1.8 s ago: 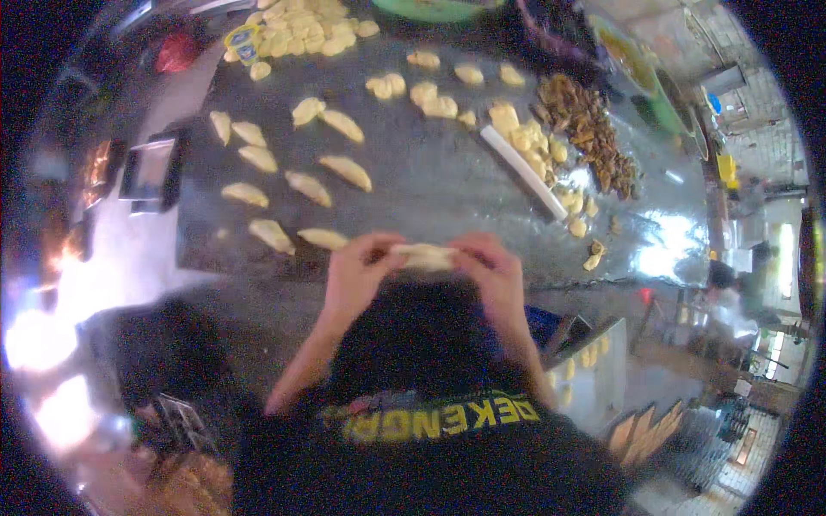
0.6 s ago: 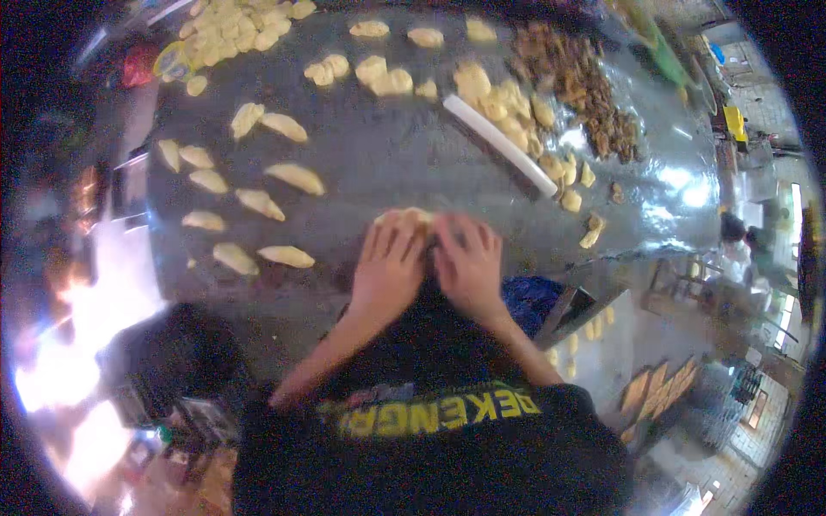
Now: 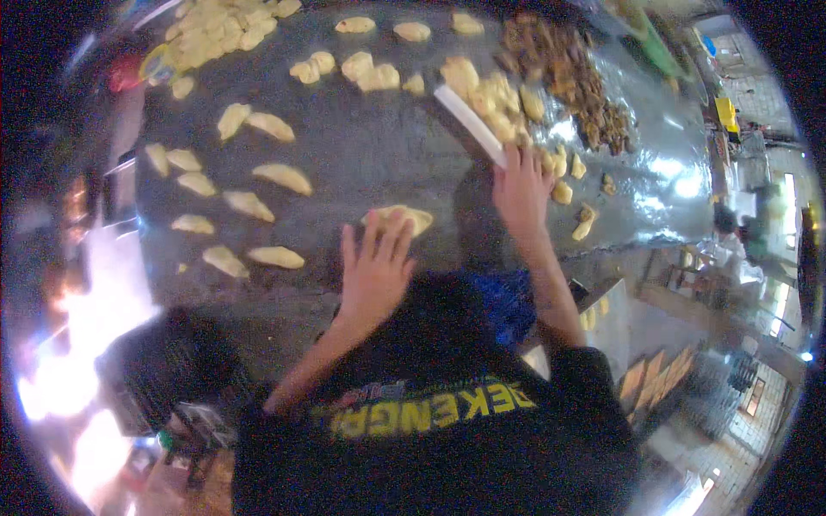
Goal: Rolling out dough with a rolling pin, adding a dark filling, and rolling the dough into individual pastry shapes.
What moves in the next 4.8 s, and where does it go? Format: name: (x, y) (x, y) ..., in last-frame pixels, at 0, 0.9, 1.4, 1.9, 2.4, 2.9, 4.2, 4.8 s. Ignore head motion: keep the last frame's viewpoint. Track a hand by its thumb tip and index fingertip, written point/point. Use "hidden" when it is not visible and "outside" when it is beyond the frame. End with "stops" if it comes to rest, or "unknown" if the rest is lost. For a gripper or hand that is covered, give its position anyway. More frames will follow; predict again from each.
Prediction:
white rolling pin: (485, 137) (394, 193) (402, 174) (399, 226) (398, 229) (397, 197) (406, 233) (401, 219)
left hand: (409, 265)/(408, 224) (374, 175)/(357, 130) (371, 128)/(353, 85) (363, 238)/(355, 202) (352, 241)/(359, 217) (367, 189)/(353, 147) (370, 241)/(363, 211) (360, 239)/(366, 210)
right hand: (503, 168)/(512, 146) (416, 169)/(440, 127) (453, 191)/(439, 160) (446, 248)/(438, 214) (446, 240)/(432, 216) (429, 188)/(448, 151) (449, 244)/(433, 217) (447, 239)/(432, 213)

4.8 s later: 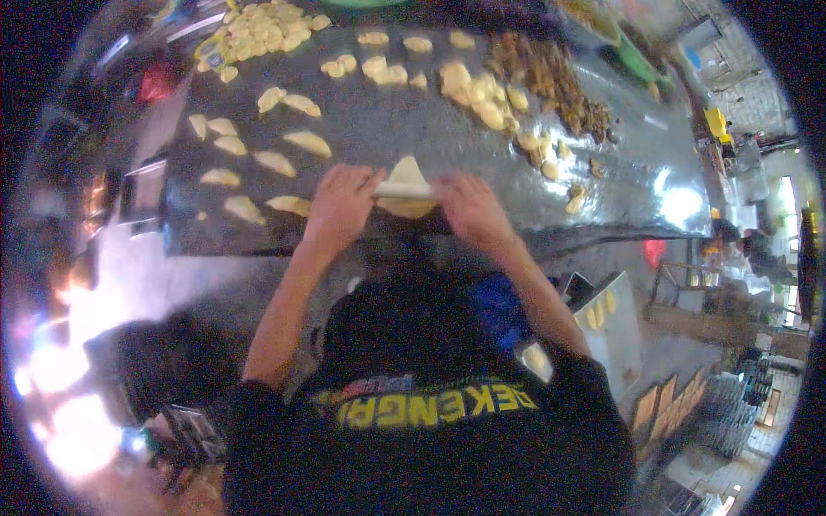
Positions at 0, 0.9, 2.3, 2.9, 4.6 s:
white rolling pin: (408, 190) (498, 141) stops
pale dough piece: (407, 188) (406, 191) (395, 151) (235, 101) (235, 101)
pale dough piece: (271, 99) (271, 99) (271, 99) (271, 99) outside
left hand: (371, 201)/(377, 175) (387, 220)/(388, 203) (313, 194)/(291, 168) (215, 303)/(194, 295) (322, 183)/(317, 168)
right hand: (450, 210)/(435, 186) (436, 220)/(429, 198) (412, 157)/(408, 137) (265, 71)/(266, 69) outside

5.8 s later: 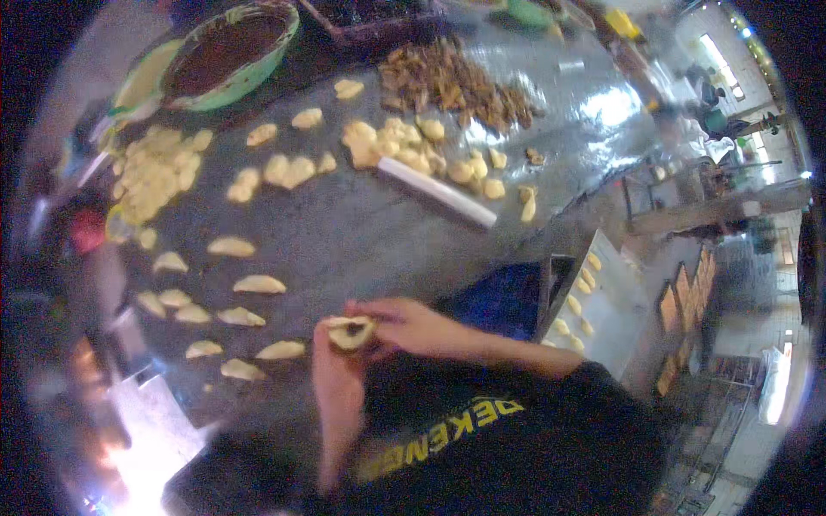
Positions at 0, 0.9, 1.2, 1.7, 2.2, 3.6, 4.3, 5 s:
white rolling pin: (439, 191) (439, 191) (439, 191) (439, 191) (439, 191) (439, 191) (430, 187) (380, 282)
pale dough piece: (350, 332) (422, 246) (427, 234) (392, 275) (346, 371) (385, 280) (392, 275) (377, 274)
brown filling slice: hidden hidden (460, 155) (404, 279) hidden hidden hidden hidden
left hand: (328, 329)/(345, 316) (403, 244)/(402, 233) (405, 237)/(411, 221) (387, 282)/(391, 264) (353, 364)/(351, 353) (364, 304)/(359, 290) (418, 299)/(407, 269) (378, 326)/(361, 302)
right hand: (370, 331)/(350, 320) (472, 110)/(478, 107) (475, 151)/(468, 143) (435, 303)/(411, 305) (358, 366)/(347, 351) (426, 279)/(418, 267) (457, 214)/(453, 188) (428, 275)/(401, 264)

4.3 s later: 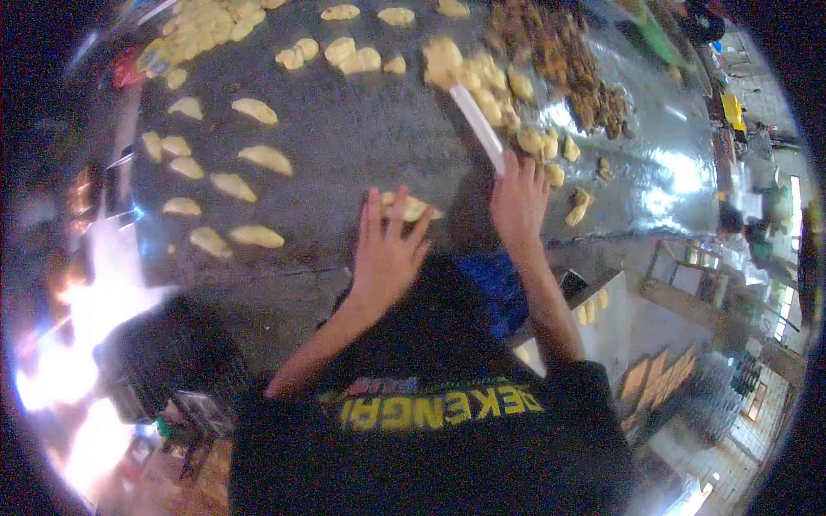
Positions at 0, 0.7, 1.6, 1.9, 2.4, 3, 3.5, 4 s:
white rolling pin: (489, 139) (392, 208) (398, 161) (398, 154) (401, 212) (398, 223) (484, 163) (501, 145)
pale dough piece: (408, 208) (394, 199) stops
left hand: (422, 244)/(427, 209) (368, 254)/(362, 221) (370, 115)/(345, 76) (364, 102)/(338, 65) (357, 226)/(349, 192) (362, 243)/(354, 217) (381, 244)/(381, 219) (374, 227)/(366, 219)
right hand: (502, 180)/(511, 153) (445, 225)/(424, 200) (424, 118)/(443, 80) (434, 160)/(423, 124) (442, 233)/(438, 198) (450, 224)/(433, 202) (516, 192)/(515, 166) (432, 218)/(431, 212)

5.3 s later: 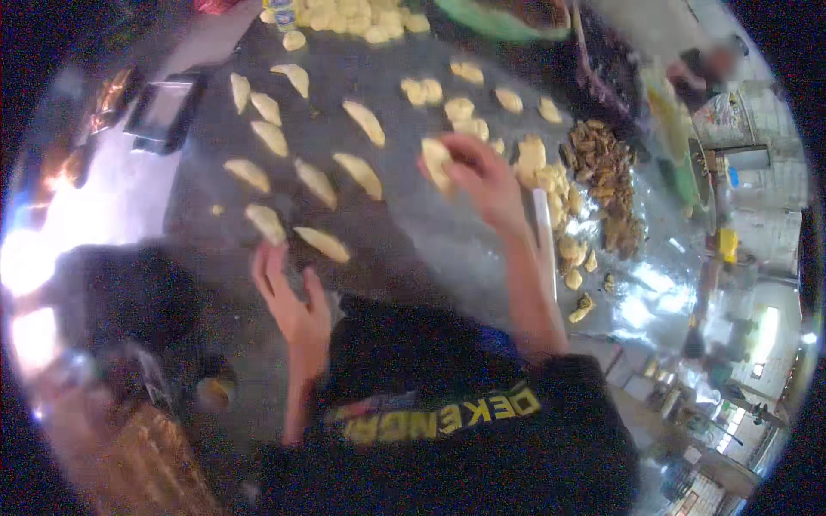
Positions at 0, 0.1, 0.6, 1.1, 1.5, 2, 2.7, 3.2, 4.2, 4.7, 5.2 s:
pale dough piece: (438, 165) (412, 152) (395, 149) stops
pale dough piece: (471, 128) (471, 128) (461, 145) (398, 258) (374, 306) outside outside (374, 300) (521, 300) (538, 297) (538, 294)
brown filling slice: hidden hidden hidden hidden hidden hidden hidden hidden hidden (613, 245) (623, 268)
left hand: (309, 270)/(285, 244) (283, 272)/(257, 247) (321, 251)/(311, 220) (390, 258)/(388, 235) (411, 313)/(416, 290) (372, 248)/(368, 205) (328, 227)/(337, 215) (361, 326)/(367, 308) (511, 287)/(512, 280) (530, 288)/(524, 278) (525, 285)/(525, 272)
right hand: (441, 172)/(440, 149) (425, 151)/(428, 132) (462, 161)/(472, 154) (406, 273)/(408, 252) (418, 314)/(400, 284) outside outside (375, 309)/(363, 309) (610, 265)/(613, 258) (612, 244)/(618, 241) (625, 273)/(623, 266)

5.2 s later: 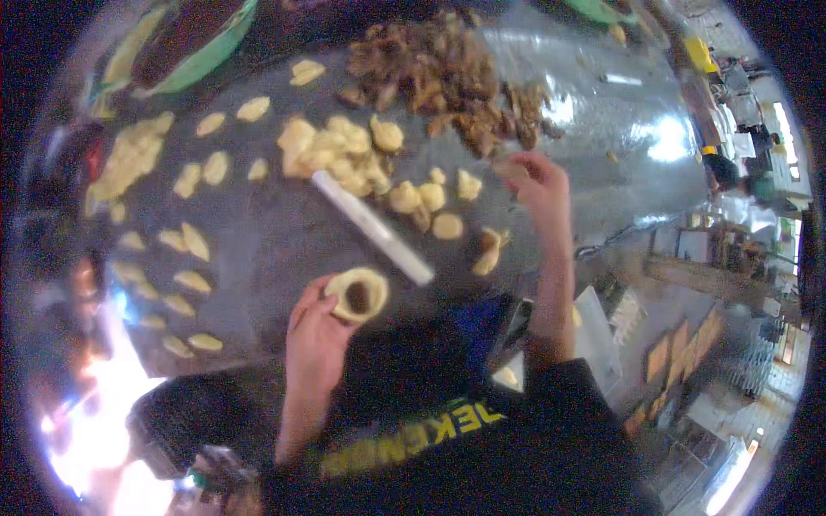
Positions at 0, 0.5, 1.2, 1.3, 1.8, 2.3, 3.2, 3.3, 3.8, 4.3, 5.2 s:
white rolling pin: (373, 227) (373, 227) (373, 227) (373, 227) (373, 227) (373, 227) (373, 227) (373, 227) (353, 230) (292, 308) (283, 270)
pale dough piece: (357, 294) (265, 322) (239, 354) (245, 360) (325, 398) (333, 388) (296, 309) (297, 307) (296, 309) (286, 313) (286, 313)
brown filling slice: (511, 170) (257, 328) (245, 355) (249, 358) hidden hidden hidden hidden hidden hidden hidden
left hand: (331, 295)/(340, 274) (244, 314)/(264, 300) (230, 344)/(245, 332) (236, 347)/(250, 336) (343, 398)/(347, 383) (328, 383)/(336, 370) (290, 323)/(275, 306) (298, 324)/(275, 303) (291, 332)/(266, 312) (283, 321)/(265, 292) (249, 218)/(216, 193)
right hand: (517, 174)/(510, 166) (280, 330)/(266, 321) (266, 364)/(243, 359) (273, 380)/(251, 382) (340, 392)/(343, 378) (353, 382)/(349, 372) (334, 313)/(323, 293) (342, 312)/(331, 291) (387, 267)/(384, 238) (332, 313)/(309, 289) (329, 268)/(301, 239)

